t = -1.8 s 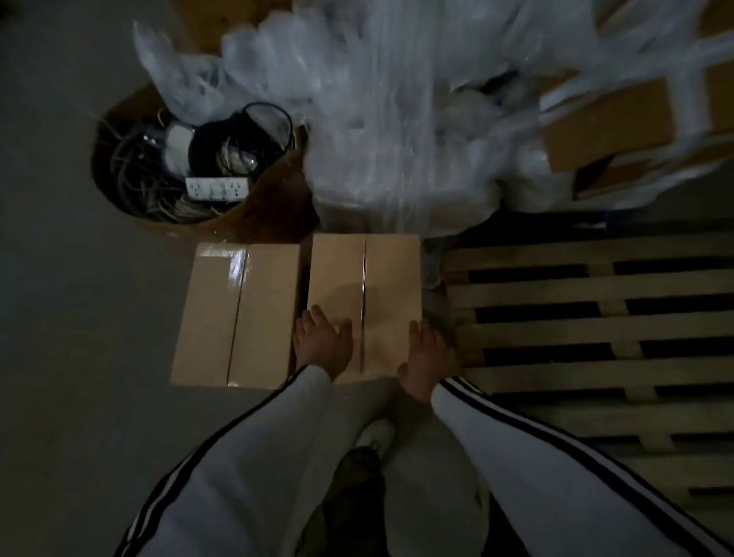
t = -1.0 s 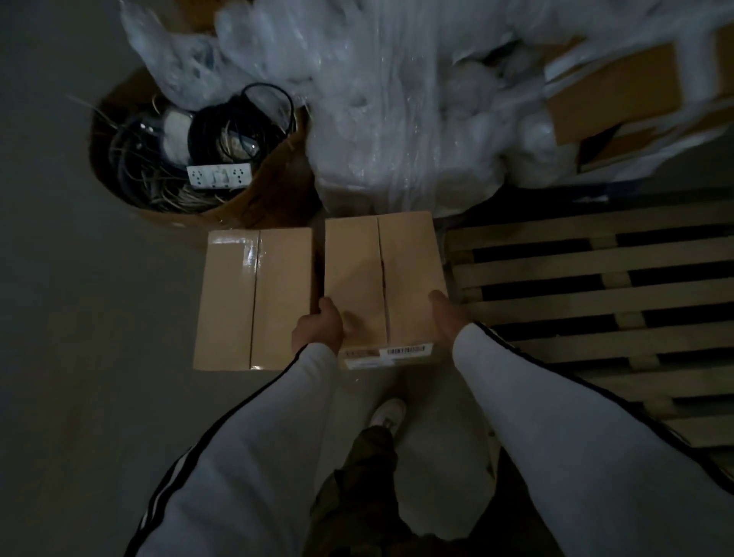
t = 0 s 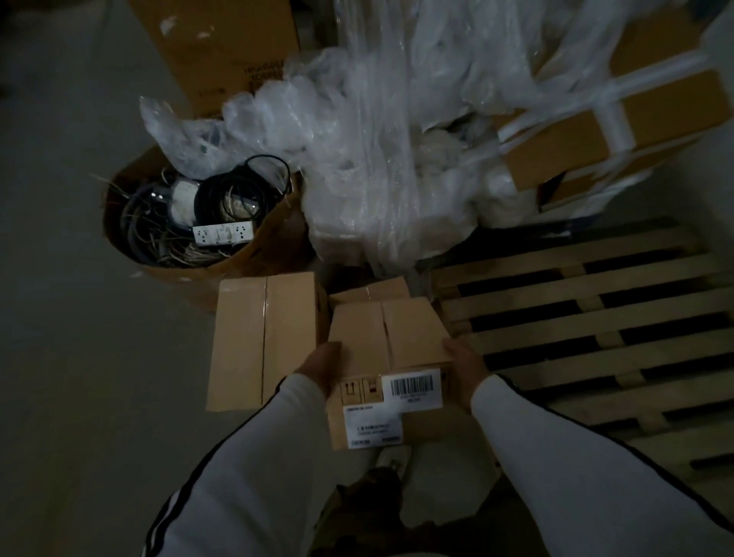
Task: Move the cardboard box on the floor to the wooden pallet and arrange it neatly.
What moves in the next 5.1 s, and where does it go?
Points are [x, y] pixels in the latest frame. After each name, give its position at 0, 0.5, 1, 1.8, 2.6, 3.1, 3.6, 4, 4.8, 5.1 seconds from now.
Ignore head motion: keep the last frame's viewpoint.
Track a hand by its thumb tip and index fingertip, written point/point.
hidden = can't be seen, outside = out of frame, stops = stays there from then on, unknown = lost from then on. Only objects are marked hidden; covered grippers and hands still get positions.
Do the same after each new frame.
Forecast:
small cardboard box with barcode labels: [392, 372] [466, 345] [633, 298] [636, 295] [648, 292] [650, 286] stops
left hand: [344, 343]/[346, 356] [436, 310]/[428, 305] [631, 257]/[632, 242] [644, 269]/[634, 265] [630, 276]/[631, 272] [623, 264]/[617, 268] [626, 261]/[612, 264] [635, 280]/[652, 267] [692, 266]/[704, 244] [733, 255]/outside
right hand: [440, 343]/[428, 351] [538, 345]/[522, 353] outside [684, 313]/[681, 308] [664, 313]/[656, 313] [663, 304]/[655, 312] [665, 303]/[658, 311] [659, 301]/[684, 297] [684, 283]/[718, 277] outside

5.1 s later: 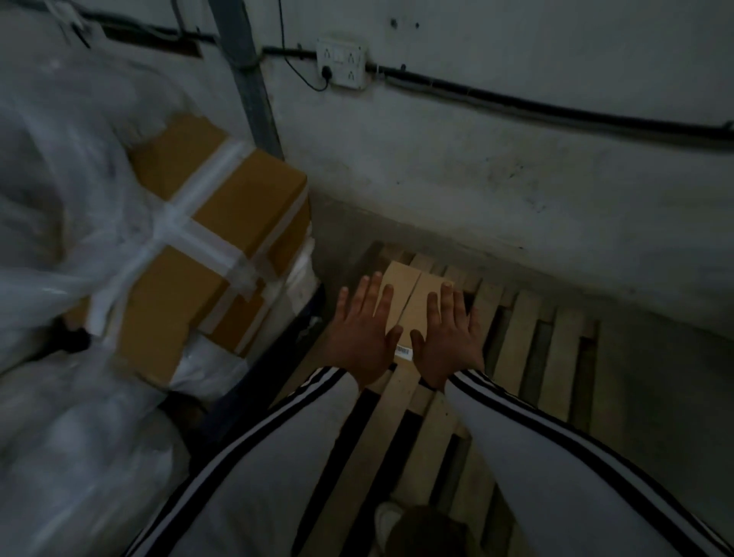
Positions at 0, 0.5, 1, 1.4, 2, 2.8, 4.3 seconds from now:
left hand: [397, 323]/[385, 284] [357, 470]/[326, 347] outside unknown
right hand: [414, 327]/[437, 291] [421, 481]/[463, 377] outside unknown

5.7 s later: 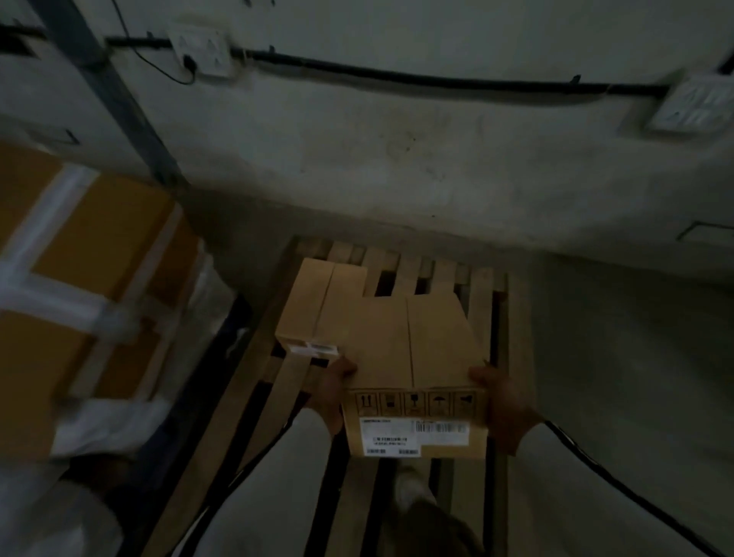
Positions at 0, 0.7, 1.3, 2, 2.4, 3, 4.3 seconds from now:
small cardboard box with taped seam: [413, 370] [406, 338] [399, 325] [400, 315] [400, 315] [397, 317] [395, 320]
left hand: [356, 367]/[363, 368] [376, 357]/[362, 351] [388, 361]/[388, 343] [364, 351]/[365, 326] [351, 349]/[360, 329] [358, 354]/[359, 329] [333, 323]/[315, 303]
right hand: [473, 370]/[464, 365] [422, 355]/[439, 334] [382, 306]/[386, 287] [379, 308]/[382, 289] [393, 290]/[406, 272] [388, 308]/[397, 289] [418, 326]/[430, 315]

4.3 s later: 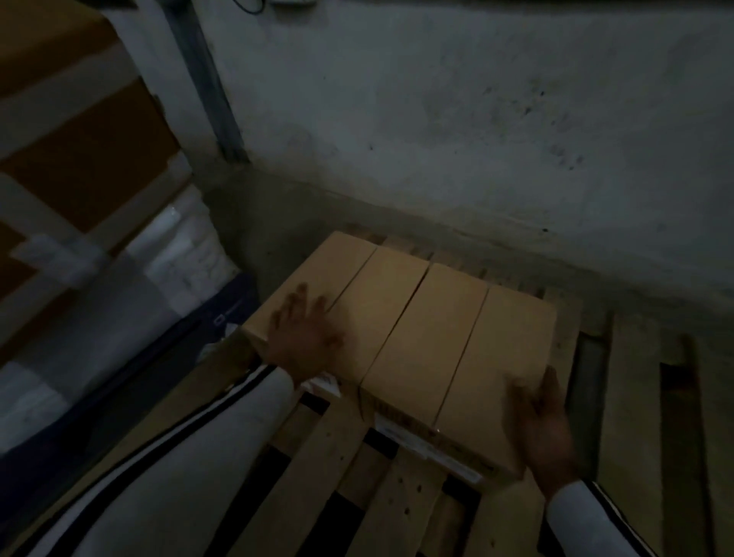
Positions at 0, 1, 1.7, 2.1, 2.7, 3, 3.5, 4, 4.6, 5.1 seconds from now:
left hand: [345, 331]/[323, 291] [380, 391]/[371, 349] unknown
right hand: [511, 381]/[540, 366] [434, 404]/[452, 363] unknown

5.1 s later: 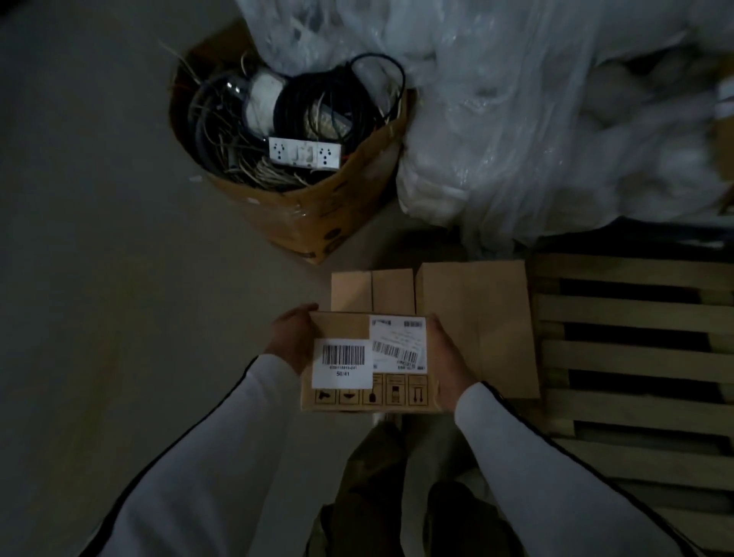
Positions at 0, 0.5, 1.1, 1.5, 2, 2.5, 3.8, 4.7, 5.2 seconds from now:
small cardboard box with plain top: [369, 361] [391, 358] [512, 460] [528, 383] [593, 326] outside outside outside outside
left hand: [312, 310]/[321, 309] [285, 273]/[326, 293] [376, 383]/[424, 417] [473, 369]/[426, 337] [498, 253]/[466, 297] outside outside outside outside
right hand: [430, 314]/[405, 336] [483, 280]/[431, 312] [692, 377]/[637, 403] [674, 413]/[640, 310] [642, 338]/outside outside outside outside outside

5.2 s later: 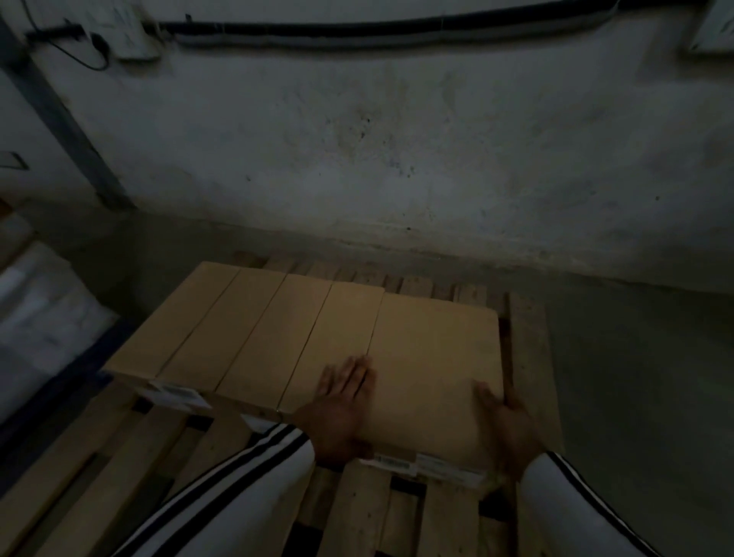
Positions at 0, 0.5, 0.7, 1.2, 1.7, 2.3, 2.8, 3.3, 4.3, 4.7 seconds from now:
left hand: [376, 452]/[373, 367] [367, 449]/[369, 370] [362, 445]/[368, 370] [360, 444]/[364, 364] [361, 451]/[368, 370] [414, 404]/[394, 366] [411, 402]/[392, 363] [405, 409]/[388, 367] [325, 428]/[314, 378] outside/[119, 436]
right hand: [480, 382]/[489, 373] [473, 377]/[489, 374] [472, 378]/[501, 353] [403, 317]/[416, 288] [390, 307]/[409, 289] [531, 390]/[533, 405] [473, 407]/[471, 414] [474, 410]/[504, 382] [405, 444]/[433, 396] outside/[460, 473]

